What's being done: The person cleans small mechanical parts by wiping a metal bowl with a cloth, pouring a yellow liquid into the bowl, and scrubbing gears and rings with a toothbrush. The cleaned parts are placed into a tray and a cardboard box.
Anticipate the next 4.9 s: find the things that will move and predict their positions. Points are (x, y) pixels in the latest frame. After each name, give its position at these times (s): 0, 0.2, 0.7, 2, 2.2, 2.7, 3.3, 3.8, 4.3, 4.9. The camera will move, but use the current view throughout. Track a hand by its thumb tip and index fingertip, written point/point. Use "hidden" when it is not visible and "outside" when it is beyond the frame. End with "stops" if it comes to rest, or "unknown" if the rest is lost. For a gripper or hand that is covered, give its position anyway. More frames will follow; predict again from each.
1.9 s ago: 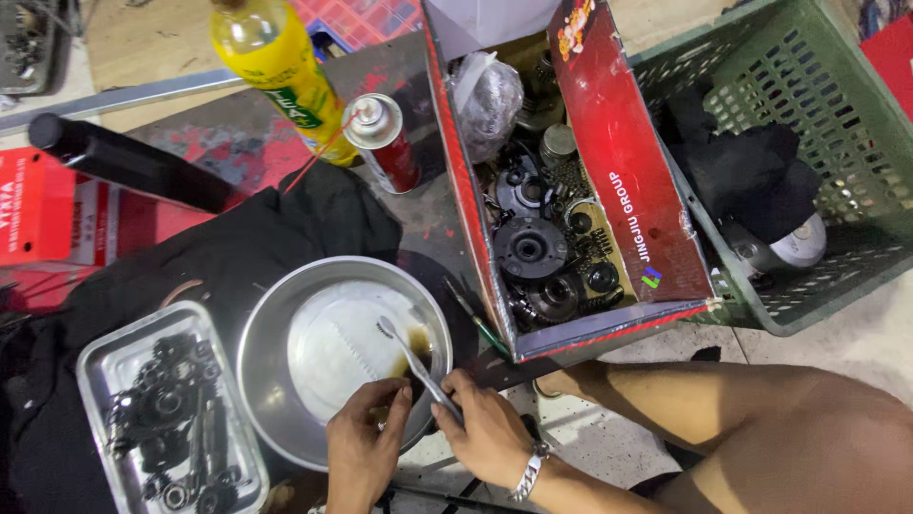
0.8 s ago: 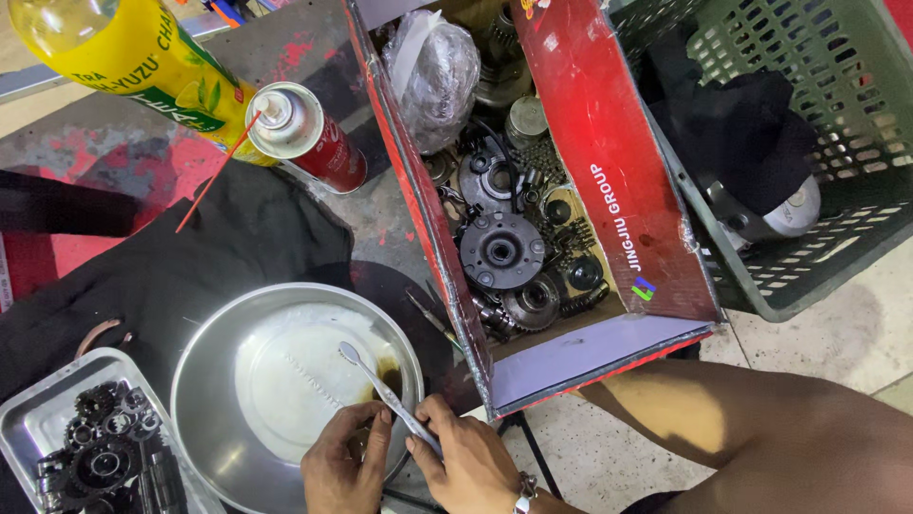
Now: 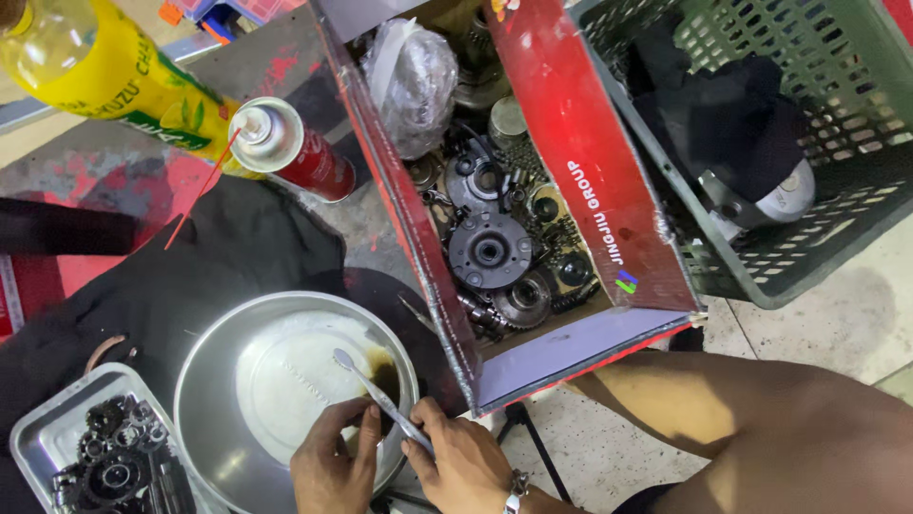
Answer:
white toothbrush: (379, 398) (376, 400) (410, 441) (382, 445) (387, 444) (389, 446) (386, 416) (401, 365) (389, 359) (374, 369)
round metal bowl: (295, 405) (295, 405) (295, 405) (295, 405) (295, 405) (295, 405) (295, 405) (295, 405) (314, 413) (298, 399)
left hand: (372, 411)/(365, 402) (356, 401)/(344, 385) (487, 303)/(482, 277) (553, 305)/(550, 280) (539, 319)/(546, 300) (521, 346)/(522, 334) (285, 432)/(269, 417) outside/(292, 494) (284, 489)/(292, 469) (271, 475)/(277, 459)
right hand: (408, 446)/(419, 422) (408, 449)/(417, 418) (404, 457)/(409, 414) (410, 480)/(413, 447) (415, 481)/(415, 451) (409, 476)/(414, 445) (412, 447)/(410, 416) (434, 404)/(440, 384) (421, 388)/(431, 373) (409, 407)/(418, 388)

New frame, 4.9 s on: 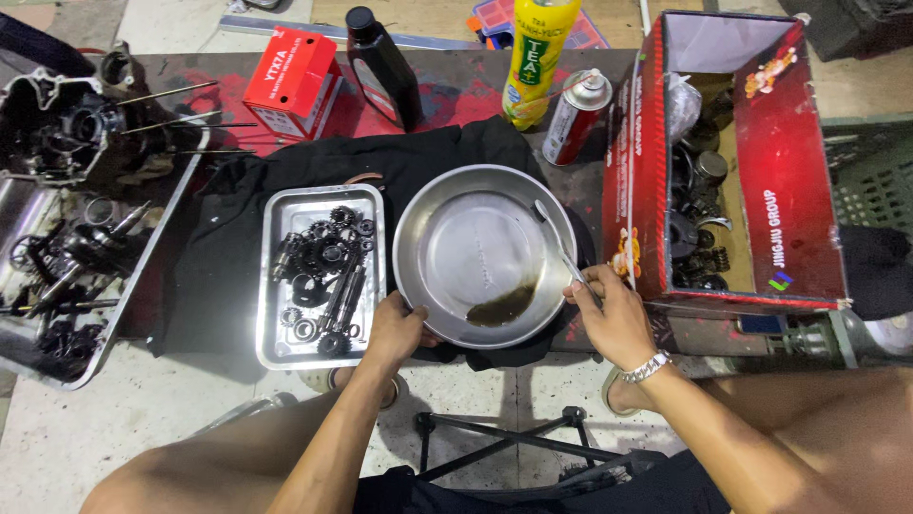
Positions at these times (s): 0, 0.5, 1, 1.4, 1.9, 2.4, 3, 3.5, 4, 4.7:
white toothbrush: (564, 251) (553, 259) (360, 269) (80, 436) (143, 430) (174, 417) (171, 426) (161, 434) (160, 436) (152, 417)
yellow-green toothbrush: hidden hidden (225, 449) (225, 449) (270, 446) (196, 474) (164, 486) (152, 495) outside (139, 502)
round metal bowl: (485, 256) (487, 264) (455, 249) stops
left hand: (424, 305)/(424, 302) (428, 309)/(430, 308) (216, 379)/(202, 350) (239, 493)/(243, 496) (266, 440)/(269, 454) (205, 474)/(209, 479) (188, 487)/(185, 490) (181, 494)/(178, 495) outside (169, 501)/(164, 504)
right hand: (578, 284)/(582, 281) (572, 290)/(575, 288) (423, 309)/(418, 298) (137, 434)/(157, 415) (193, 436)/(205, 404) (214, 422)/(231, 399) (214, 432)/(227, 406) (207, 441)/(222, 416) (206, 443)/(221, 421) (197, 450)/(215, 428)

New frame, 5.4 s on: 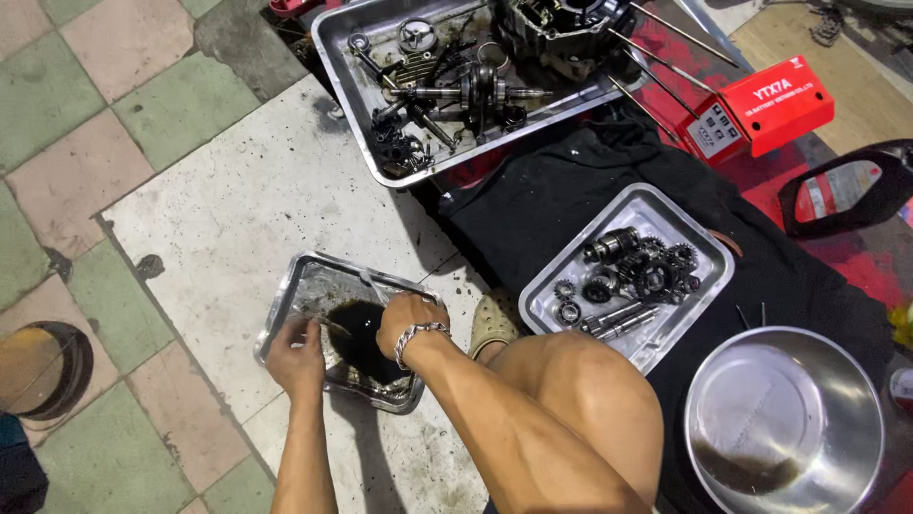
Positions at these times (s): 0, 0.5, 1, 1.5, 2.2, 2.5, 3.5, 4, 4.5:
white toothbrush: (447, 238) (520, 199) (646, 317) (817, 469) (832, 351) (888, 384) (888, 384) (888, 384) hidden
yellow-green toothbrush: (325, 321) (382, 212) (612, 245) (775, 432) (835, 365) (794, 295) (804, 356) (810, 393) hidden
round metal bowl: (783, 421) (783, 421) (783, 421) (783, 421) (783, 421) (783, 421) (729, 338) (533, 258) (387, 259)
left hand: (314, 319)/(306, 318) (326, 191)/(322, 189) (536, 193)/(533, 200) (695, 354)/(683, 355) (702, 287)/(695, 294) (711, 250)/(704, 259) (521, 242)/(504, 240) (383, 361)/(384, 366) (367, 386)/(371, 389)
right hand: (388, 332)/(403, 320) (507, 258)/(503, 244) (606, 343)/(599, 337) (735, 463)/(730, 451) (796, 359)/(802, 349) (803, 473)/(841, 466) (730, 426)/(711, 420) (572, 341)/(566, 333) (457, 295)/(460, 258)

